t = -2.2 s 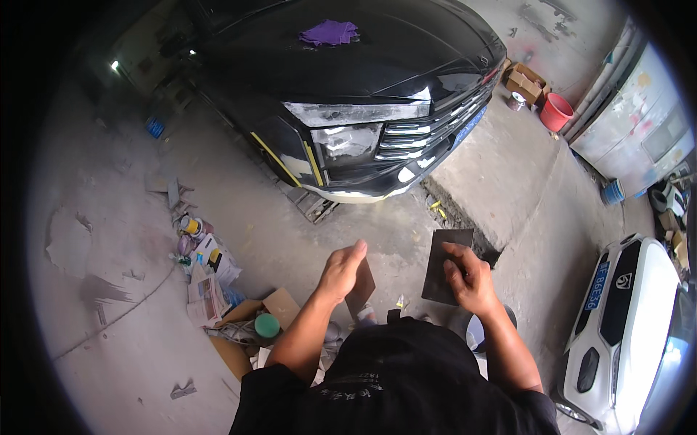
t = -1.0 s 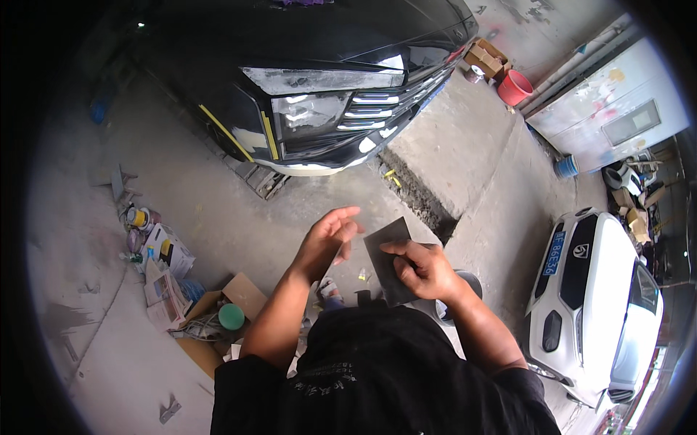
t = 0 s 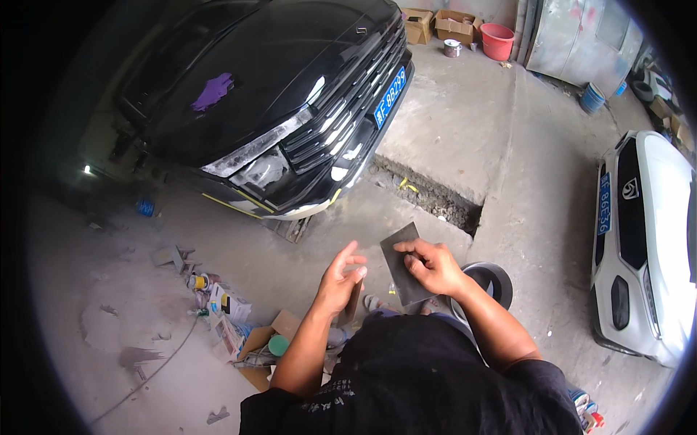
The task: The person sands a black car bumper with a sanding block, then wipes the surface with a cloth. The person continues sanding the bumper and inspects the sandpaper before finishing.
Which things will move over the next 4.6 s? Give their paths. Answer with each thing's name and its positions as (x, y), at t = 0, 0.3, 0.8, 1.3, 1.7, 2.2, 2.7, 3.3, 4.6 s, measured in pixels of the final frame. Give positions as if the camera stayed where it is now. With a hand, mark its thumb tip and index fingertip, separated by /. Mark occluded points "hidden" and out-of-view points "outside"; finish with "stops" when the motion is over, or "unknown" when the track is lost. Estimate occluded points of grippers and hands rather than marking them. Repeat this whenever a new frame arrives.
rectangular metal scraper blade: (352, 301) (353, 301) (366, 306) (370, 304) (357, 294) (371, 285) (346, 270) (353, 291) (383, 316)
rectangular metal scraper blade: (408, 264) (400, 267) (393, 258) (396, 265) (404, 262) (390, 263) (377, 271) (399, 279) (387, 255)
left hand: (359, 262)/(363, 253) (357, 257)/(353, 243) (374, 260)/(374, 268) (379, 267)/(380, 274) (345, 253)/(360, 267) (356, 274)/(359, 268) (327, 261)/(325, 259) (344, 271)/(346, 265) (381, 288)/(378, 287)
right hand: (410, 261)/(398, 247) (402, 266)/(388, 254) (397, 254)/(386, 241) (401, 257)/(390, 248) (404, 259)/(394, 240) (397, 258)/(376, 235) (400, 282)/(368, 282) (395, 269)/(388, 231) (386, 286)/(379, 254)

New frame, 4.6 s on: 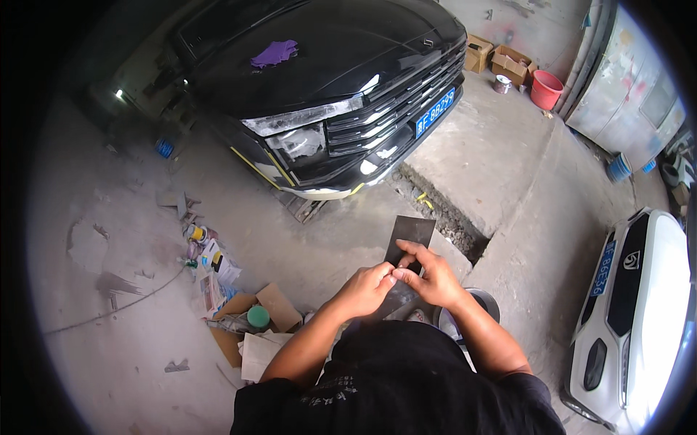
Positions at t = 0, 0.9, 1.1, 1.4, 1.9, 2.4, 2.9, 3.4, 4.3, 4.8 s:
rectangular metal scraper blade: (387, 303) (313, 259) (299, 245) (326, 233) (383, 246) (404, 219) (426, 263) (369, 272) (297, 261) (297, 241)
rectangular metal scraper blade: (408, 246) (333, 235) (315, 223) (342, 212) (405, 229) (428, 208) (450, 265) (387, 286) (303, 278) (298, 257)
left hand: (393, 276)/(389, 275) (294, 238)/(303, 247) (279, 233)/(285, 237) (280, 255)/(281, 250) (325, 295)/(332, 309) (353, 220)/(350, 224) (330, 258)/(329, 261) (318, 199)/(307, 203) (282, 235)/(293, 231) (319, 200)/(335, 200)
right hand: (400, 275)/(401, 243) (323, 263)/(326, 236) (307, 249)/(310, 225) (335, 236)/(337, 212) (391, 250)/(397, 231) (415, 225)/(421, 208) (433, 268)/(445, 260) (372, 278)/(388, 280) (296, 267)/(304, 272) (295, 246)/(300, 251)

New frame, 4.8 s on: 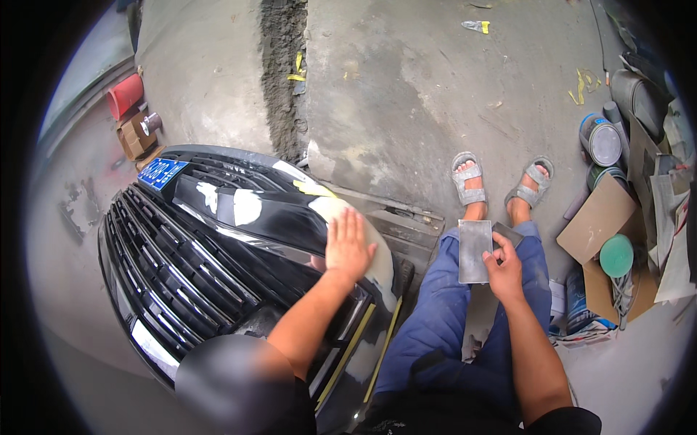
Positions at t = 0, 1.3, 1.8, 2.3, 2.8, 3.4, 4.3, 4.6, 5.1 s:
left hand: (376, 243)/(359, 214) (386, 251)/(371, 228) (389, 303)/(393, 280) (342, 227)/(337, 203) (390, 293)/(391, 266) (389, 335)/(392, 311) (378, 249)/(367, 222) (371, 244)/(361, 219) (354, 220)/(334, 193)
right hand: (487, 255)/(495, 235) (481, 259)/(488, 242) (480, 257)/(485, 240) (482, 256)/(488, 238) (481, 254)/(488, 238) (481, 256)/(487, 239) stops

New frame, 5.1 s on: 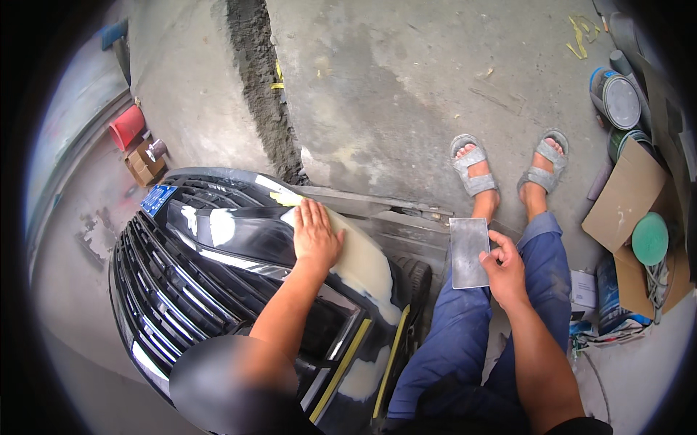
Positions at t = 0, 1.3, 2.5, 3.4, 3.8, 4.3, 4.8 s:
rectangular metal scraper blade: (469, 252) (523, 227) (450, 174) (443, 164) (444, 163) (449, 160) (460, 167)
left hand: (341, 228)/(317, 201) (293, 240)/(257, 229) (267, 211)/(243, 202) (202, 194)/(185, 204) (235, 197)/(214, 203) (267, 217)/(231, 219) (269, 218)/(235, 222)
right hand: (483, 256)/(489, 235) (536, 230)/(542, 206) (460, 171)/(469, 147) (453, 160)/(461, 137) (455, 158)/(462, 135) (460, 155)/(466, 133) (470, 161)/(475, 137)

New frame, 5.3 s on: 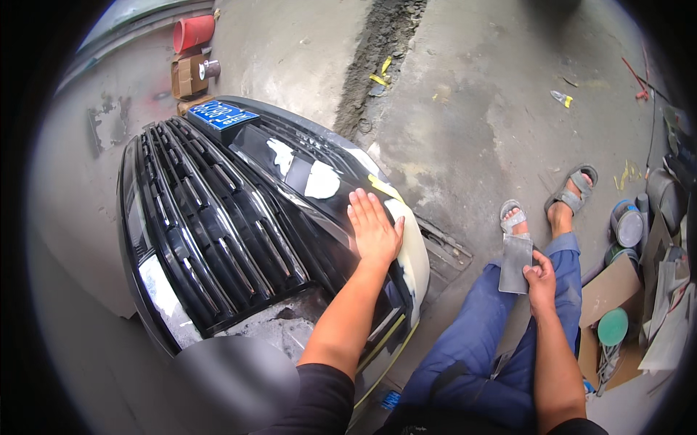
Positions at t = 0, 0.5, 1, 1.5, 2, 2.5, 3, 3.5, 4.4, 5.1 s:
rectangular metal scraper blade: (516, 264) (516, 314) (501, 338) (491, 342) (488, 343) (488, 340) (487, 338) (489, 338) (489, 341) (491, 344)
left hand: (401, 218)/(369, 194) (470, 319)/(461, 319) (382, 365)/(383, 345) (388, 351)/(395, 333) (388, 357)/(397, 335) (363, 392)/(371, 372) (377, 404)/(375, 402) (341, 401)/(341, 382) (385, 352)/(389, 328) (366, 373)/(364, 352)
right hand: (525, 269)/(532, 254) (524, 319)/(533, 308) (506, 344)/(516, 332) (495, 348)/(503, 337) (492, 349)/(501, 339) (493, 346)/(501, 336) (491, 345)/(500, 335) (493, 344)/(502, 333) (494, 347)/(503, 337) (495, 349)/(504, 338)

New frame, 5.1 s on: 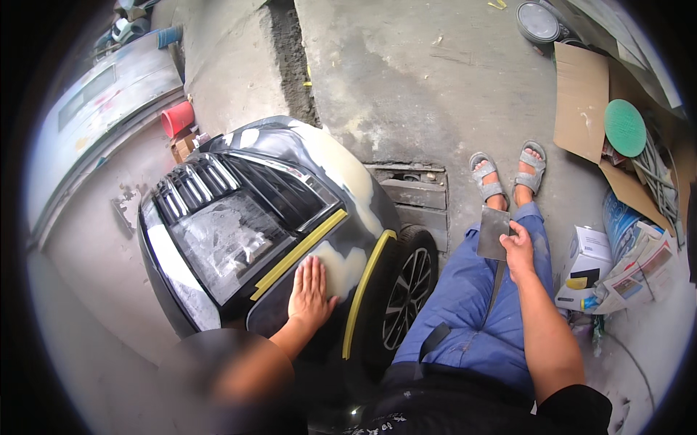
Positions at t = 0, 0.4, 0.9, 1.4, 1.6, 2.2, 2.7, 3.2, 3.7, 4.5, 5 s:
rectangular metal scraper blade: (494, 234) (496, 244) (520, 247) (302, 263) (208, 235) (96, 136) hidden (90, 84) (74, 103) (65, 104) hidden
rectangular metal scraper blade: hidden hidden hidden (240, 190) (131, 178) hidden hidden hidden hidden hidden hidden
left hand: (338, 298)/(321, 265) (389, 301)/(387, 283) (387, 310)/(392, 307) (283, 262)/(303, 251) (221, 234)/(236, 224) (99, 154)/(107, 150) (79, 103)/(84, 101) (89, 95)/(94, 90) (75, 103)/(75, 103) (61, 121)/(75, 80) unknown
right hand: (500, 236)/(510, 223) (503, 246)/(511, 230) (536, 250)/(541, 216) (264, 251)/(249, 187) (159, 232)/(149, 178) (88, 77)/(102, 46) unknown

